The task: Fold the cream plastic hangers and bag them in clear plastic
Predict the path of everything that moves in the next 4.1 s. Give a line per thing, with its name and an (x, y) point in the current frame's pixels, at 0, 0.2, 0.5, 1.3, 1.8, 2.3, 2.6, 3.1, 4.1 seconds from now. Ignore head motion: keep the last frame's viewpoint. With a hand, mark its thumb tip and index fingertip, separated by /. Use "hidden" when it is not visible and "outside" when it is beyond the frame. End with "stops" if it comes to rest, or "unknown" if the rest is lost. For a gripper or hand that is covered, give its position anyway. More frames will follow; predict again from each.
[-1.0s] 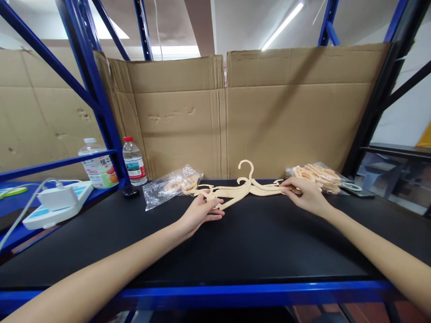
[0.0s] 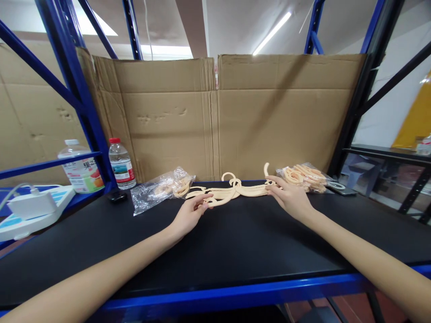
cream folding plastic hanger: (236, 191) (237, 190) (237, 190) (236, 224) (235, 214) (237, 212) (235, 213) (236, 218) (236, 223)
left hand: (212, 204)/(215, 197) (211, 204)/(215, 197) (211, 204)/(215, 196) (230, 208)/(226, 205) (229, 201)/(226, 198) (233, 204)/(233, 195) (233, 203)/(230, 199) (232, 207)/(229, 202) (223, 221)/(234, 215)
right hand: (271, 190)/(266, 191) (270, 190)/(264, 191) (269, 191)/(265, 184) (246, 204)/(243, 195) (236, 204)/(235, 203) (237, 204)/(233, 200) (236, 205)/(231, 201) (234, 206)/(228, 207) (241, 215)/(236, 215)

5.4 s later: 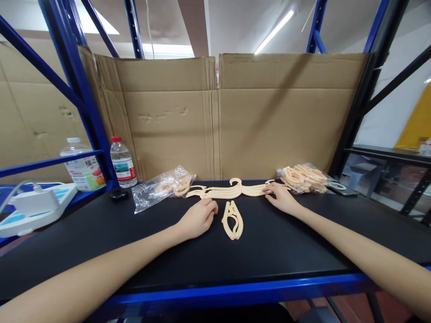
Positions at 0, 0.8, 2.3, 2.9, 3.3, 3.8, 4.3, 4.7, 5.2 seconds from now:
cream folding plastic hanger: (237, 190) (241, 190) (239, 186) (239, 187) (238, 190) (238, 205) (238, 208) (239, 207) (239, 216)
left hand: (211, 212)/(217, 216) (211, 209)/(217, 206) (217, 199)/(218, 190) (215, 196)/(215, 191) (215, 194)/(214, 191) (220, 194)/(215, 184) (227, 198)/(224, 190) (230, 201)/(227, 194) (234, 207)/(234, 197)
right hand: (268, 194)/(262, 192) (264, 194)/(264, 196) (267, 189)/(259, 187) (271, 185)/(266, 185) (269, 188)/(265, 174) (260, 197)/(255, 186) (252, 204)/(242, 203) (248, 206)/(245, 210) (244, 216)/(248, 225)

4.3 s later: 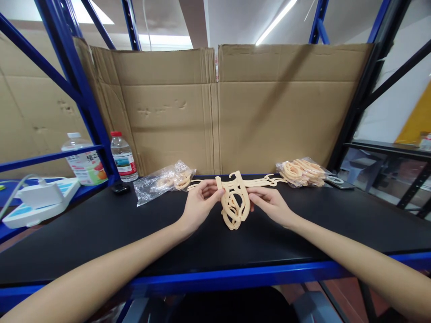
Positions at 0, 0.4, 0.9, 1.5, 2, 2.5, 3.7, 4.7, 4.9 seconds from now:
cream folding plastic hanger: (232, 214) (232, 214) (232, 214) (232, 214) (230, 212) (228, 211) (221, 207) stops
cream folding plastic hanger: (236, 199) (237, 199) (237, 207) (236, 210) (250, 210) (247, 212) (241, 206) stops
left hand: (226, 191)/(222, 184) (229, 194)/(225, 187) (233, 199)/(233, 190) (236, 201)/(236, 191) (235, 229)/(242, 211) (233, 228)/(240, 216) (212, 195)/(216, 192) (205, 197)/(212, 199) (205, 197)/(213, 199)
right hand: (250, 196)/(240, 196) (245, 198)/(243, 202) (242, 207)/(246, 216) (238, 209)/(241, 214) (250, 204)/(248, 200) (245, 207)/(244, 200) (267, 182)/(263, 182) (264, 188)/(260, 187) (263, 188)/(263, 189)

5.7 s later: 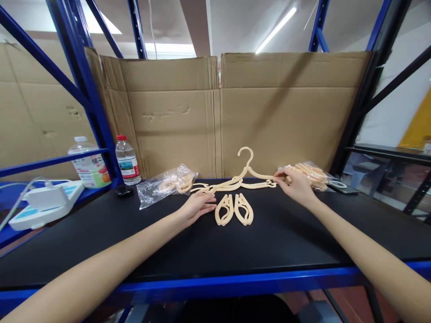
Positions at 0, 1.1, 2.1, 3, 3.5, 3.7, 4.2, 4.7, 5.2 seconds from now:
cream folding plastic hanger: (246, 171) (236, 181) (233, 180) (234, 195) (239, 209) (238, 207) (241, 209) (241, 211) (266, 202)
left hand: (218, 195)/(215, 197) (215, 189)/(215, 191) (215, 189)/(215, 190) (218, 189)/(216, 190) (234, 202)/(233, 201) (234, 202)/(233, 199) (238, 205)/(239, 199) (240, 207)/(239, 203) (229, 203)/(228, 197)
right hand: (275, 178)/(276, 179) (267, 186)/(266, 187) (266, 186)/(263, 171) (266, 185)/(258, 181) (248, 201)/(244, 195) (245, 202)/(242, 198) (247, 201)/(242, 193) (244, 207)/(237, 203) (262, 195)/(264, 197)

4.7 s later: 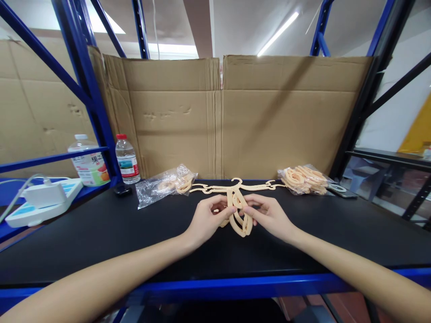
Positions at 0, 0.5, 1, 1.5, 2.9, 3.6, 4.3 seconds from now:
cream folding plastic hanger: (240, 213) (266, 204) (260, 213) stops
cream folding plastic hanger: (238, 188) (238, 188) (238, 188) (238, 188) (238, 188) (240, 188) (242, 179)
left hand: (239, 209)/(238, 205) (228, 204)/(227, 198) (227, 205)/(227, 201) (219, 202)/(222, 200) (207, 204)/(214, 203) (207, 204)/(215, 203) (212, 192)/(209, 190)
right hand: (243, 209)/(236, 204) (261, 197)/(263, 199) (259, 205)/(257, 201) (269, 193)/(263, 193) (267, 194)/(260, 188) (266, 193)/(265, 196) (273, 183)/(271, 185)

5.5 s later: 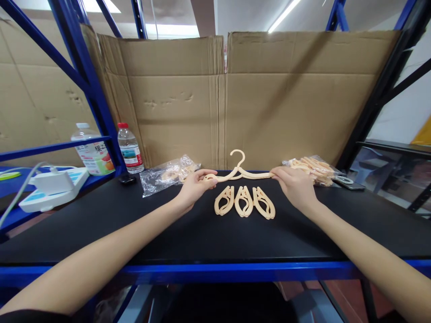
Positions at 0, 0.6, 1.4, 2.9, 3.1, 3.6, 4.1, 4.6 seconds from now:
cream folding plastic hanger: (224, 201) (224, 201) (224, 201) (224, 201) (224, 201) (224, 199) (217, 192) (216, 190)
cream folding plastic hanger: (244, 202) (244, 202) (244, 202) (244, 202) (244, 202) (243, 202) (232, 193) (231, 192)
cream folding plastic hanger: (264, 203) (264, 203) (264, 203) (264, 203) (264, 203) (263, 202) (255, 198) (249, 194)
cream folding plastic hanger: (238, 170) (236, 171) (242, 204) (272, 188) (279, 198) (280, 198) (270, 194) (264, 192)
left hand: (219, 181)/(218, 174) (220, 181)/(217, 173) (239, 197)/(236, 192) (234, 197)/(235, 190) (232, 198)/(235, 193) (245, 234)/(249, 210) (232, 222)/(239, 199) (219, 195)/(226, 190)
right hand: (275, 175)/(269, 175) (267, 181)/(264, 173) (252, 199)/(252, 197) (269, 181)/(271, 178) (279, 192)/(275, 186) (267, 210)/(261, 190) unknown

